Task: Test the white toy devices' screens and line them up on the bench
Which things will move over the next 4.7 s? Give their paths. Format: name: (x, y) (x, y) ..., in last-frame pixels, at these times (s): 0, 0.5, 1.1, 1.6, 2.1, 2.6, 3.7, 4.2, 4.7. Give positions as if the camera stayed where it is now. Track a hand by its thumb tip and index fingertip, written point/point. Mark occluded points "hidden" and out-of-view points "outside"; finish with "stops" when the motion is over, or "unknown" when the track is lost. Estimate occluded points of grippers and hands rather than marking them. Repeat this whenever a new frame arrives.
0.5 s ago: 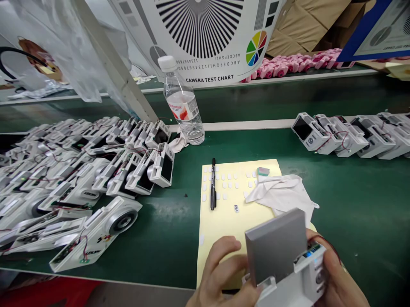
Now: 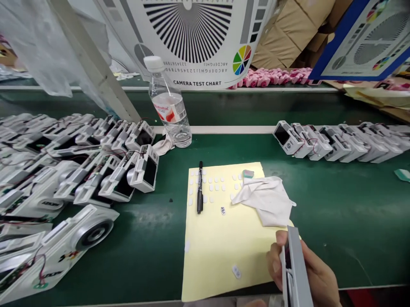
white toy camera with flip screen: (295, 273) (274, 241) (383, 153) (379, 158) (387, 146) (391, 146) (388, 149) (388, 149) (391, 147)
right hand: (293, 238)/(281, 246) (304, 221)/(286, 216) outside/(397, 146) (400, 153)/(397, 155) (374, 150)/(385, 133) (380, 150)/(399, 133) unknown

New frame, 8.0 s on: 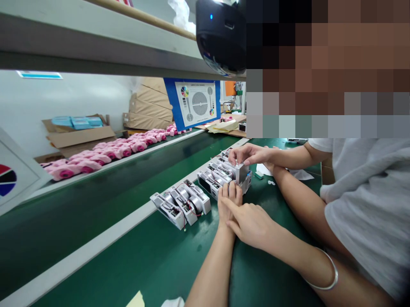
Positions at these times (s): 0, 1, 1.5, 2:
right hand: (230, 220)/(221, 198) (228, 221)/(218, 198) (224, 204)/(219, 190) (265, 150)/(259, 147)

